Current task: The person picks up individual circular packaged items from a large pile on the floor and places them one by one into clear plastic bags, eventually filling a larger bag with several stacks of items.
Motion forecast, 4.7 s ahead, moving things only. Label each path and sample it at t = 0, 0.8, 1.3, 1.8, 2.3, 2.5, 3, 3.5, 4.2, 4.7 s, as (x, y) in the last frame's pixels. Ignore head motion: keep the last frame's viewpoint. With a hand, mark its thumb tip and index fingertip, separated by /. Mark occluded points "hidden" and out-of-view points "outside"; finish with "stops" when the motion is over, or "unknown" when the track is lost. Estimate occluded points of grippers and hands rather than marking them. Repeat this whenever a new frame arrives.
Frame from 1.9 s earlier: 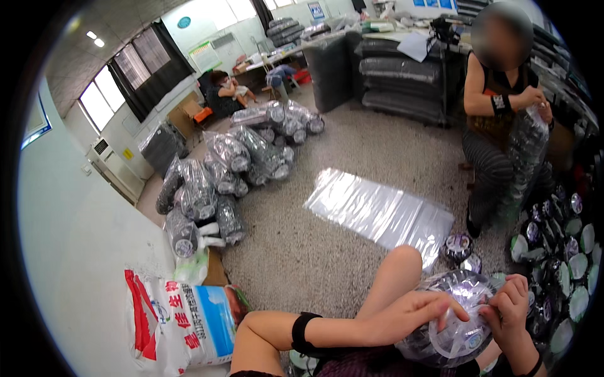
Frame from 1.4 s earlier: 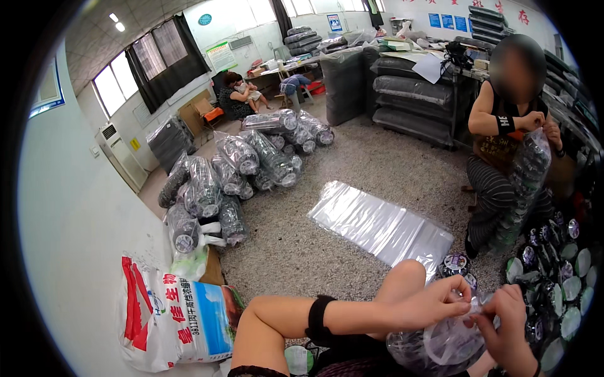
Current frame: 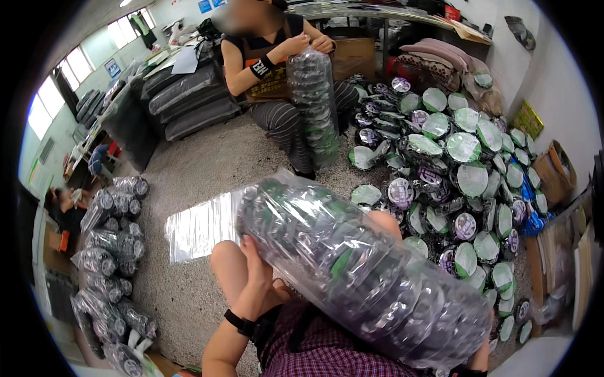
clear bag filled with seaweed packs: (363, 273) (296, 261) (252, 282) (245, 283) (85, 312) (85, 312) (85, 312) (85, 312) hidden hidden
long clear plastic bag: (206, 226) (206, 226) (206, 226) (206, 226) (206, 226) (206, 226) (242, 215) (217, 222) (333, 252) (351, 262)
left hand: (245, 239)/(253, 230) (185, 256)/(174, 254) (177, 270)/(179, 257) (202, 289)/(220, 279) (168, 353)/(172, 350) (208, 325)/(210, 326) (294, 234)/(292, 234) (262, 212)/(261, 213) (331, 304)/(325, 281) (348, 299)/(345, 297)

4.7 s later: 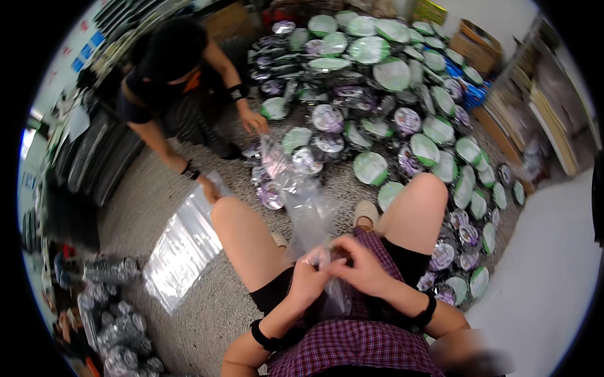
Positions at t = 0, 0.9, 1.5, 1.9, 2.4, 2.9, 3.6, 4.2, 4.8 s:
long clear plastic bag: (310, 221) (296, 198) (293, 216) (299, 209) (284, 217) (472, 132) (381, 144) (458, 182) (411, 191)
stack of green-label round seaweed packs: (425, 151) (426, 141) (379, 156) (394, 172) (399, 185) (464, 121) (362, 195) (456, 184) hidden
left hand: (332, 259)/(328, 260) (271, 181)/(264, 182) (262, 202)/(253, 211) (276, 185)/(270, 192) (251, 209)/(250, 206) (384, 123)/(391, 130) (458, 221)/(465, 228) (444, 189)/(444, 198) (440, 181)/(435, 185)
right hand: (339, 255)/(342, 244) (419, 154)/(420, 160) (381, 165)/(377, 171) (399, 181)/(403, 178) (405, 188)/(404, 192) (484, 169)/(477, 159) (367, 192)/(369, 172) (443, 222)/(438, 212) (443, 294)/(452, 293)

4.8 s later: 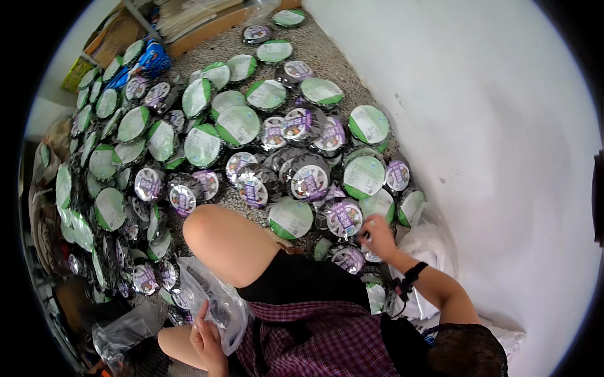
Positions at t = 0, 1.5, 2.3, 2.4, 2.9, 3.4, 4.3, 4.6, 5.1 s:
long clear plastic bag: (215, 302) (227, 289) (211, 338) (166, 339) (212, 333) (229, 301) (220, 307) (220, 317) (199, 344)
stack of green-label round seaweed packs: (345, 219) (363, 200) (138, 327) (147, 355) (213, 309) (209, 273) (196, 285) (201, 306) (189, 358)
stack of purple-label round seaweed packs: (255, 187) (255, 187) (255, 187) (255, 187) (255, 187) (255, 187) (276, 220) (269, 190) (165, 300)
left hand: (197, 318)/(204, 304) (224, 295)/(230, 286) (153, 345)/(157, 327) (143, 360)/(141, 341) outside/(225, 361) (236, 304)/(239, 302) (224, 312)/(226, 305) (220, 326)/(221, 320) (168, 353)/(176, 339)
right hand: (361, 240)/(365, 228) (373, 212)/(385, 183) (235, 304)/(215, 264) (201, 343)/(177, 316) (232, 300)/(243, 287) (300, 188)/(274, 152) (294, 224)/(308, 221) (298, 192)/(304, 178) (248, 292)/(244, 274)

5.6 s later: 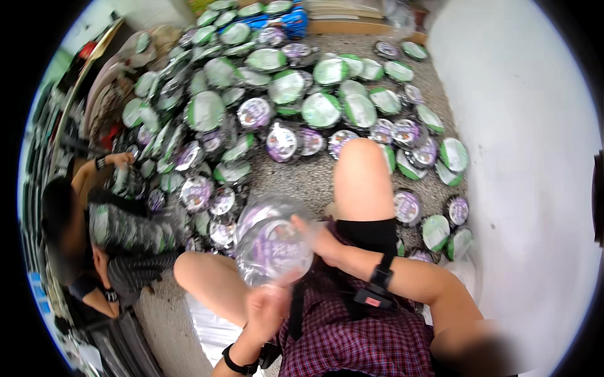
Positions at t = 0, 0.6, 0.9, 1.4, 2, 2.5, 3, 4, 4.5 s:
long clear plastic bag: (274, 247) (315, 270) (309, 242) (299, 245) (299, 247) (302, 247) (264, 259) (251, 282) (327, 227)
stack of purple-label round seaweed packs: (278, 247) (291, 236) (288, 239) (278, 248) (279, 248) (288, 232) (259, 238) hidden hidden
stack of purple-label round seaweed packs: (401, 258) (401, 258) (401, 258) (395, 233) (447, 183) (382, 135) (355, 260) (252, 278) hidden
purple-label round seaweed pack: (423, 255) (423, 255) (423, 255) (423, 255) (436, 225) (377, 245) (301, 215) hidden hidden
left hand: (279, 290)/(293, 277) (162, 329)/(187, 277) (291, 229)/(295, 215) (283, 225)/(284, 214) (279, 221)/(279, 212) (340, 252)/(330, 240) (281, 253)/(288, 250) (171, 309)/(188, 287) (227, 275)/(227, 247)
right hand: (292, 218)/(288, 224) (382, 312)/(391, 298) (412, 198)/(414, 181) (401, 227)/(411, 223) (451, 187)/(456, 186) (422, 159)/(404, 139) (412, 264)/(389, 228) (332, 294)/(325, 266) outside

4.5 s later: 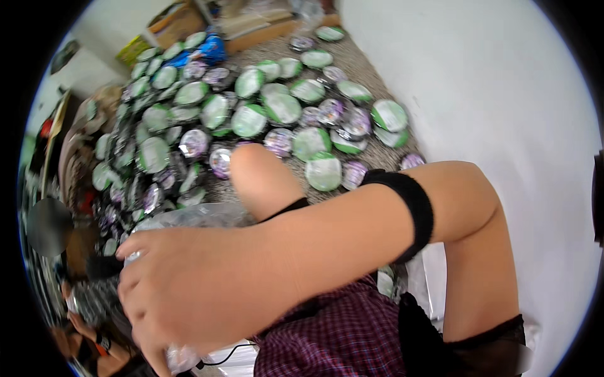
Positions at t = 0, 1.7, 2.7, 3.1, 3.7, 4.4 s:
long clear plastic bag: (189, 226) (233, 245) (211, 251) (199, 237) (196, 275) (153, 365)
stack of purple-label round seaweed packs: hidden (241, 250) (188, 239) hidden hidden hidden
stack of purple-label round seaweed packs: hidden (378, 251) (305, 189) (304, 200) (340, 193) (159, 330)
green-label round seaweed pack: hidden (386, 286) (338, 156) (337, 158) hidden hidden
left hand: (153, 277)/(153, 259) (209, 234)/(203, 221) (191, 254)/(189, 241) (184, 255)/(184, 245) (193, 291)/(190, 280) outside/(123, 367)
right hand: (203, 350)/(166, 335) (370, 277)/(382, 289) (329, 194)/(320, 181) (301, 188)/(309, 163) (331, 180)/(338, 164) (178, 315)/(127, 292)

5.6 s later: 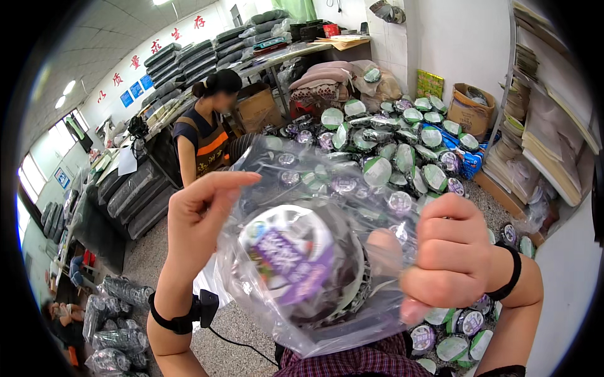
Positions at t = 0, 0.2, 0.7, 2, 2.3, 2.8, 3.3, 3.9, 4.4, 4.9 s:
long clear plastic bag: (316, 250) (327, 264) (301, 268) (342, 236) (373, 248) (383, 253) (379, 254) (381, 247) (380, 235) (301, 243)
stack of purple-label round seaweed packs: (300, 262) (302, 272) (313, 289) hidden hidden hidden hidden hidden hidden hidden
left hand: (231, 186)/(246, 173) (305, 285)/(322, 265) (319, 276)/(324, 268) (289, 236)/(283, 211) (325, 300)/(317, 287) (327, 279)/(313, 256) (334, 280)/(319, 260) (337, 275)/(331, 257) (347, 269)/(343, 248) (327, 272)/(317, 227)
right hand: (379, 290)/(403, 266) (387, 308)/(409, 277) (315, 268)/(317, 236) (364, 178)/(360, 181) (442, 180)/(439, 184) (466, 213)/(462, 217) (461, 217)/(458, 218) (453, 207)/(449, 208) (442, 192)/(437, 194) (334, 235)/(316, 239)

